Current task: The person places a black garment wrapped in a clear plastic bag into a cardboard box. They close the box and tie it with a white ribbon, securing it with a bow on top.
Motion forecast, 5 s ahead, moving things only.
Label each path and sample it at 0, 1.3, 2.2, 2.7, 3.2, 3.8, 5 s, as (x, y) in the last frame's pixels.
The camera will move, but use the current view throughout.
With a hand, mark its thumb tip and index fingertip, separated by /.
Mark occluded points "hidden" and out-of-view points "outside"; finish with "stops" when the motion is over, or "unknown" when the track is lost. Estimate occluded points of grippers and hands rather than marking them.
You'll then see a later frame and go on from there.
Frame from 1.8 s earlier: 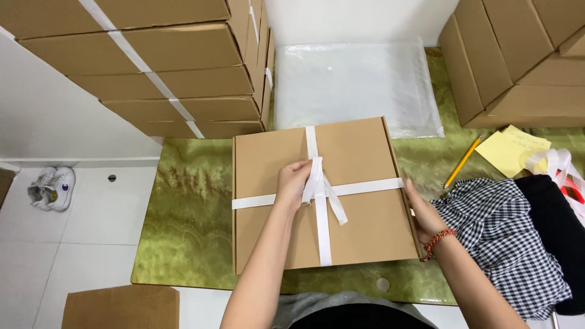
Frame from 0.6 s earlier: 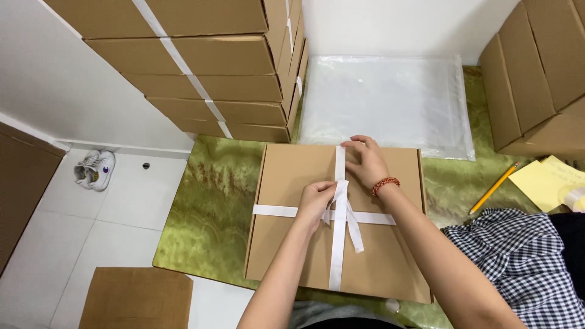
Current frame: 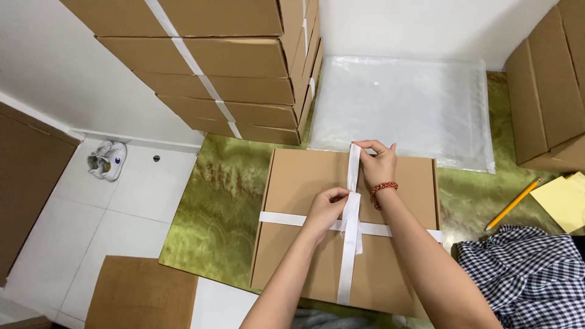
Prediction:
flat brown cardboard box: (349, 228) (349, 228) (349, 228) (349, 228) (349, 228) (348, 241) (347, 249)
white ribbon: (351, 219) (353, 216) (348, 217) (344, 216) (343, 218) (343, 228) (345, 245)
left hand: (356, 196)/(356, 194) (363, 187)/(360, 188) (339, 195)/(346, 196) (338, 195)/(345, 200) (338, 198)/(345, 201) (342, 204)/(343, 209) (349, 233)/(343, 241)
right hand: (354, 147)/(351, 146) (354, 194)/(367, 179) (335, 173)/(338, 169) (346, 173)/(353, 169) (340, 177)/(341, 181) (362, 218)/(360, 216) (354, 248)/(355, 241)

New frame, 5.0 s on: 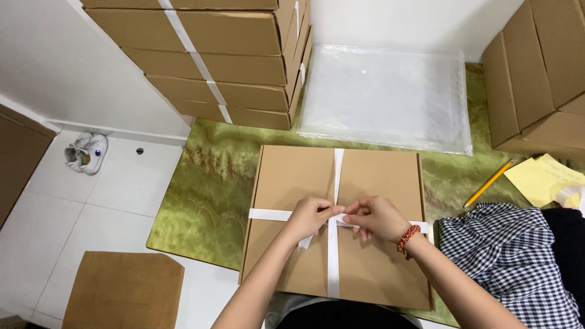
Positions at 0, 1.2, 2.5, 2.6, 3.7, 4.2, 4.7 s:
left hand: (339, 209)/(333, 217) (320, 224)/(321, 220) (324, 221)/(320, 220) (323, 219)/(319, 219) (315, 214)/(310, 218) (317, 213)/(316, 215) (320, 215)/(317, 215)
right hand: (345, 221)/(345, 216) (356, 228)/(337, 223) (346, 229)/(333, 225) (345, 230)/(333, 226) (354, 231)/(357, 233) (344, 229)/(353, 240) (339, 242)/(350, 244)

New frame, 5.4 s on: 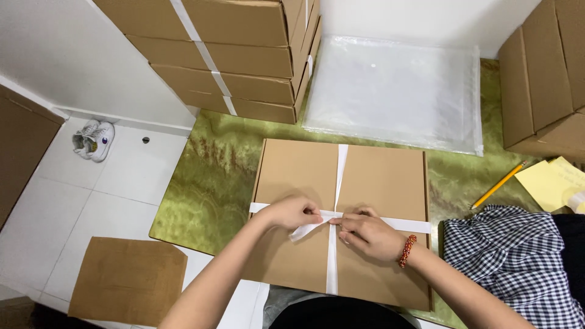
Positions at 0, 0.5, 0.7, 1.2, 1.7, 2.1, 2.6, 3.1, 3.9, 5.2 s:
left hand: (319, 221)/(313, 224) (332, 208)/(335, 214) (335, 210)/(337, 213) (336, 212)/(338, 211) (336, 211)/(338, 210) (337, 210)/(339, 210) (335, 215)/(338, 217) stops
right hand: (340, 235)/(350, 241) (340, 236)/(349, 241) (340, 228)/(347, 234) (341, 225)/(339, 224) (343, 227)/(341, 225) (345, 221)/(339, 218) (341, 218)/(334, 215) (343, 223)/(345, 208) (340, 217)/(343, 214) (340, 228)/(346, 215)

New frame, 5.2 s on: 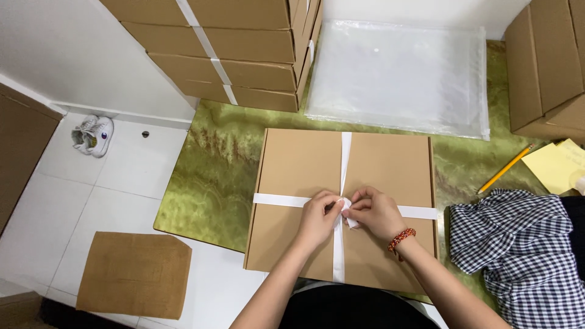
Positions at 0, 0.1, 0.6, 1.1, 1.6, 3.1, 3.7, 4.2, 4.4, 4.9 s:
left hand: (342, 203)/(345, 203) (342, 203)/(346, 203) (342, 202)/(346, 203) (342, 201)/(345, 202) (342, 202)/(342, 203) (345, 207)/(345, 204) (346, 212)/(349, 211) (342, 215)/(344, 216) (339, 215)/(344, 213) (339, 213)/(345, 210)
right hand: (346, 216)/(352, 203) (347, 215)/(349, 202) (346, 210)/(345, 206) (351, 209)/(352, 207) (352, 211)/(353, 209) (349, 216)/(342, 206) (351, 212)/(343, 201) (348, 210)/(351, 201) (348, 210)/(350, 202) (347, 204)/(344, 200)

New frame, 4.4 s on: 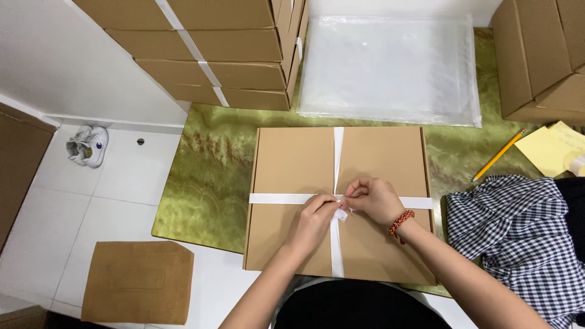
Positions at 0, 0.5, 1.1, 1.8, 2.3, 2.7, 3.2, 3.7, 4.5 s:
right hand: (344, 205)/(346, 196) (342, 199)/(339, 194) (344, 206)/(340, 205) (340, 205)/(339, 204) (341, 206)/(339, 204) (343, 208)/(343, 208) (343, 209)/(341, 208) (342, 212)/(337, 210) (345, 206)/(340, 202)

